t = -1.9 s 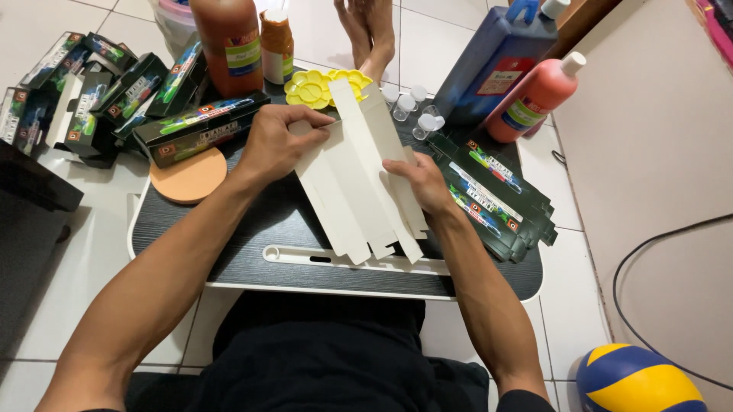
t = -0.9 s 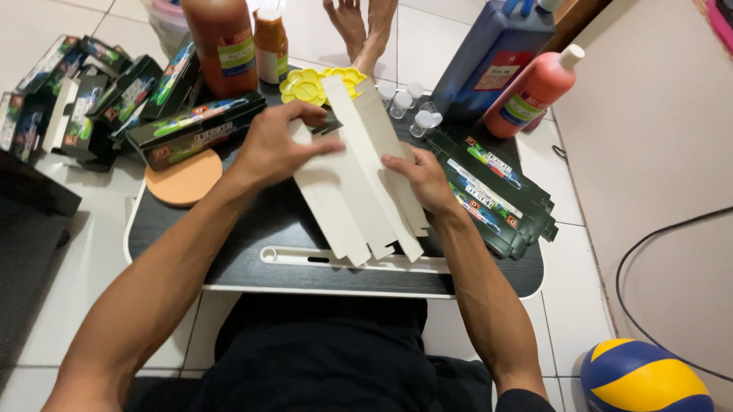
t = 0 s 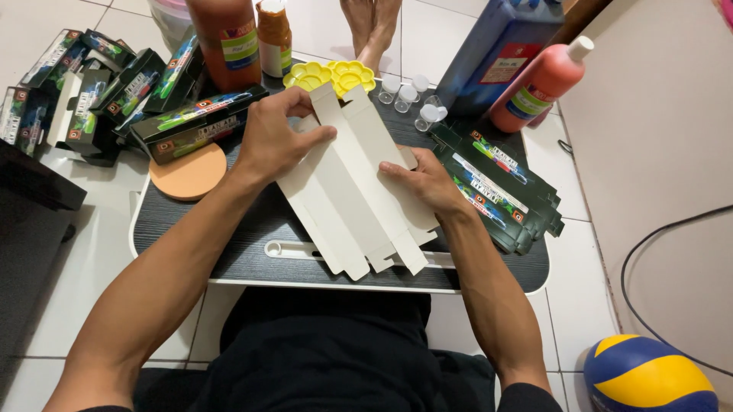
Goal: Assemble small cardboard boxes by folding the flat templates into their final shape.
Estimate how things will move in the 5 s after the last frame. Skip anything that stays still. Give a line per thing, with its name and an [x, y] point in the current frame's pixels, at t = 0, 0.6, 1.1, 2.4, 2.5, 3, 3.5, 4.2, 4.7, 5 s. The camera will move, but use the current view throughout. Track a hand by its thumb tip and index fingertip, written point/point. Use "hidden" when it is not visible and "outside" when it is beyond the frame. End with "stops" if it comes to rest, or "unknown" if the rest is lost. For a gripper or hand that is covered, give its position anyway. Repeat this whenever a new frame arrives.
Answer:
dark green cardboard box template with white inside: [355, 185] [358, 198] [356, 208] [346, 211] [350, 217] [352, 227] [348, 222] [339, 195] [336, 198] [334, 201]
left hand: [331, 130]/[320, 105] [342, 128]/[338, 133] [339, 153]/[335, 159] [330, 114]/[330, 106] [336, 123]/[336, 113] [341, 134]/[340, 135] [339, 136]/[340, 126] [333, 143]/[317, 97] [355, 138]/[362, 119] [362, 136]/[367, 128]
right hand: [376, 164]/[382, 172] [380, 169]/[382, 176] [376, 179]/[375, 181] [351, 143]/[343, 131] [352, 149]/[350, 139] [354, 157]/[353, 149] [353, 156]/[356, 150] [369, 134]/[370, 123] [375, 140]/[372, 129] [381, 148]/[371, 134]

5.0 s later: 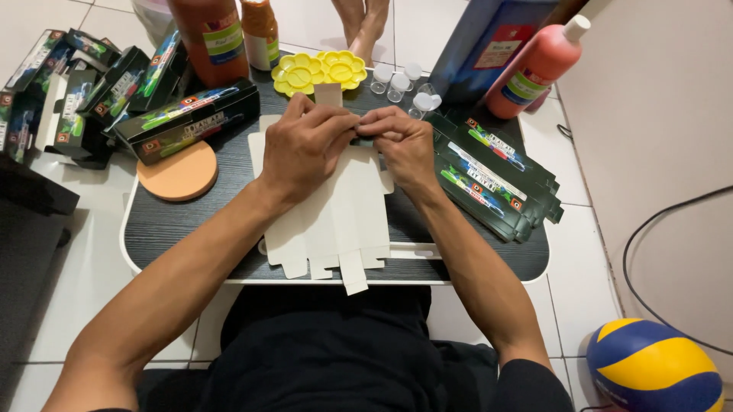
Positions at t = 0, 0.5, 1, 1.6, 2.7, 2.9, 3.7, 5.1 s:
dark green cardboard box template with white inside: [328, 195] [329, 195] [338, 191] [342, 185] [329, 191] [334, 184] [332, 208] [339, 213]
left hand: [353, 127]/[357, 119] [353, 129]/[358, 112] [364, 116]/[354, 122] [371, 109]/[362, 115] [319, 143]/[320, 108] [301, 123]/[303, 110] [347, 126]/[345, 133] [345, 139]/[340, 141]
right hand: [373, 139]/[363, 125] [364, 126]/[365, 117] [373, 117]/[376, 113] [377, 114]/[383, 118] [375, 162]/[369, 147] [379, 166]/[373, 152] [356, 171]/[354, 162] [348, 155]/[353, 133]

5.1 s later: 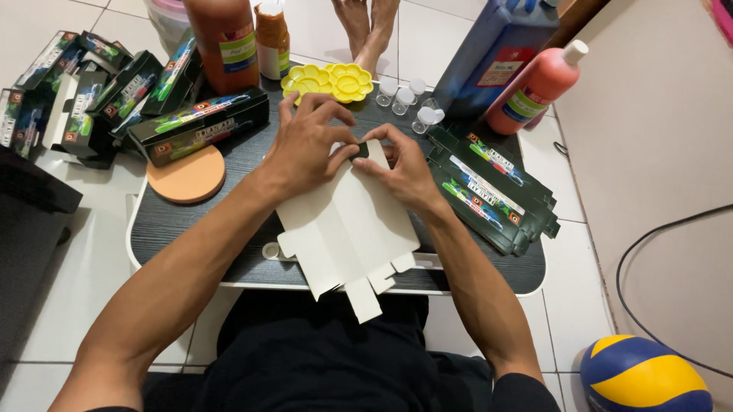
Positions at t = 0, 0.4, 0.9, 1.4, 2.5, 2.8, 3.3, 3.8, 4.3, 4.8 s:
dark green cardboard box template with white inside: [346, 217] [350, 214] [359, 213] [368, 215] [368, 216] [367, 204] [369, 210] [367, 213] [368, 227] [369, 222]
left hand: [355, 146]/[350, 147] [344, 147]/[329, 100] [356, 157]/[345, 135] [380, 167]/[357, 158] [356, 161]/[349, 95] [346, 149]/[330, 103] [354, 160]/[352, 132] [354, 150]/[357, 141] [348, 175]/[350, 157] [348, 169]/[356, 144]
right hand: [356, 162]/[362, 140] [364, 145]/[371, 134] [382, 133]/[387, 138] [381, 141]/[388, 136] [383, 140]/[386, 135] [389, 139]/[388, 119] [385, 142]/[393, 143] [383, 140]/[391, 143] [371, 158]/[379, 156] [371, 155]/[379, 153]

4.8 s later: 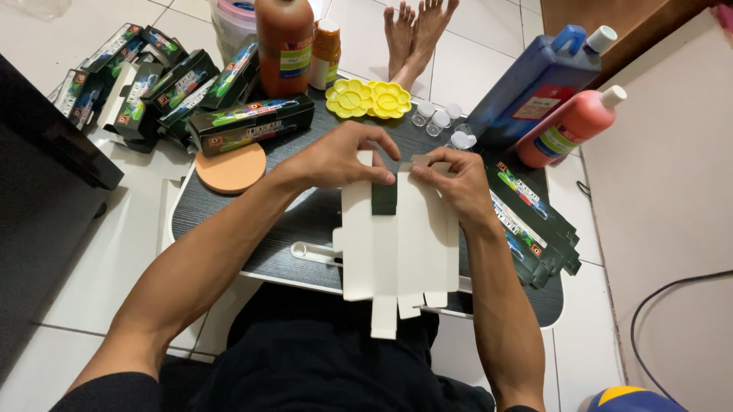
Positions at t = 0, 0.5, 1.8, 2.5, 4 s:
left hand: [388, 179]/[398, 157] [400, 148]/[397, 138] [392, 158]/[391, 142] [401, 165]/[396, 149] [396, 187]/[399, 161]
right hand: [409, 170]/[417, 168] [415, 168]/[423, 168] [415, 172]/[422, 171] [423, 161]/[429, 162] [417, 163]/[422, 166]

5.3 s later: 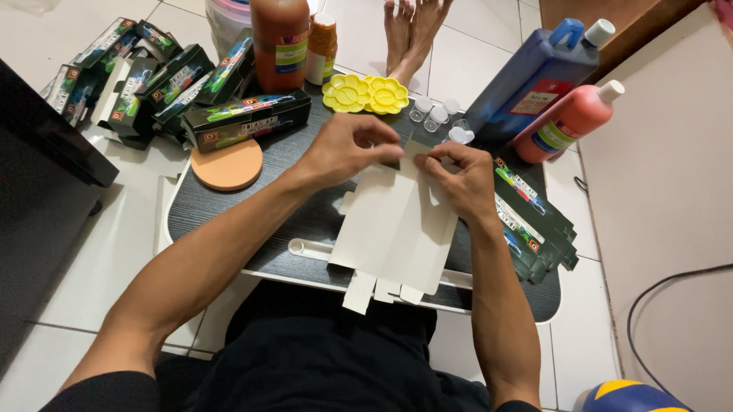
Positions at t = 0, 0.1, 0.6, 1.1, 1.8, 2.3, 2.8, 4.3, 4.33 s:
dark green cardboard box template with white inside: [396, 223] [397, 224] [405, 177] [404, 147] [411, 165] [415, 176] [406, 182] [409, 209] [410, 209]
left hand: [405, 157]/[401, 140] [398, 177]/[401, 142] [389, 171]/[381, 150] [374, 153]/[369, 128] [405, 158]/[405, 150] [424, 192]/[409, 128] [409, 144]/[397, 95] [421, 157]/[409, 129] [422, 158]/[411, 131]
right hand: [417, 156]/[422, 158] [416, 156]/[422, 160] [460, 135]/[461, 135] [431, 147]/[447, 132] [413, 144]/[437, 125] [421, 158]/[440, 120] [420, 159]/[431, 130] [428, 144]/[421, 140] [429, 143]/[426, 136]

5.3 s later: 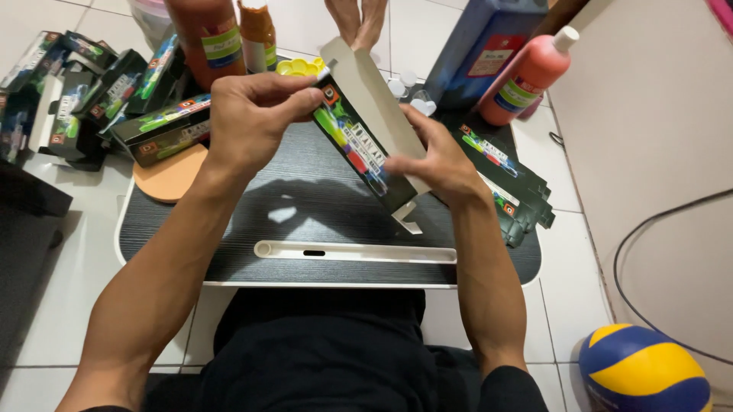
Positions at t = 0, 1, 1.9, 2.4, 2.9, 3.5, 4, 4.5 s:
dark green cardboard box template with white inside: [364, 132] [366, 87] [386, 85] [385, 91] [319, 118] [367, 159] [379, 160] [381, 159]
left hand: [323, 91]/[318, 79] [342, 122]/[321, 106] [367, 137]/[367, 135] [370, 142]/[370, 139] [320, 88]/[285, 49] [381, 160]/[359, 85] [394, 187]/[372, 97] [365, 153]/[375, 104]
right hand: [383, 163]/[375, 110] [425, 131]/[484, 97] [368, 137]/[365, 142] [367, 142]/[369, 141] [344, 178]/[353, 194] [386, 115]/[392, 94] [398, 118]/[399, 116] [401, 123]/[398, 122]

